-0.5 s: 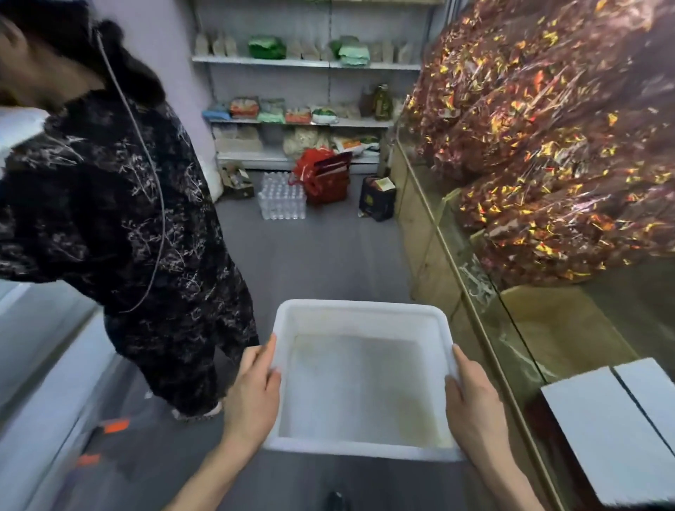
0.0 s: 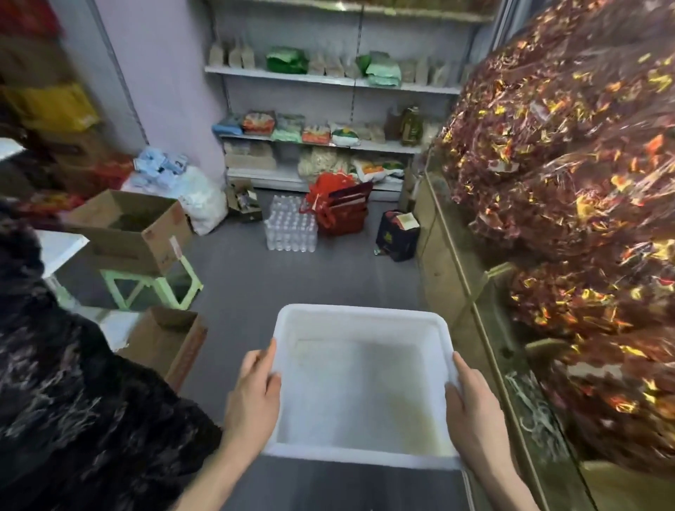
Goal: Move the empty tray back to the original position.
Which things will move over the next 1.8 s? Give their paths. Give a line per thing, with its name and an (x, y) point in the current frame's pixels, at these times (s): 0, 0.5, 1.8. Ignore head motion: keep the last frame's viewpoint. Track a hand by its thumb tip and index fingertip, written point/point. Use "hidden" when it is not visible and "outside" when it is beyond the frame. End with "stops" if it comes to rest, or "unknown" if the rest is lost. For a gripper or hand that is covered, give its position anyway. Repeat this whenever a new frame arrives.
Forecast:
white plastic tray: (362, 386) (329, 231) (288, 156)
left hand: (273, 374)/(272, 340) (273, 234)/(267, 215) (262, 158)/(262, 150)
right hand: (451, 391)/(455, 353) (381, 217)/(378, 201) (314, 157)/(313, 154)

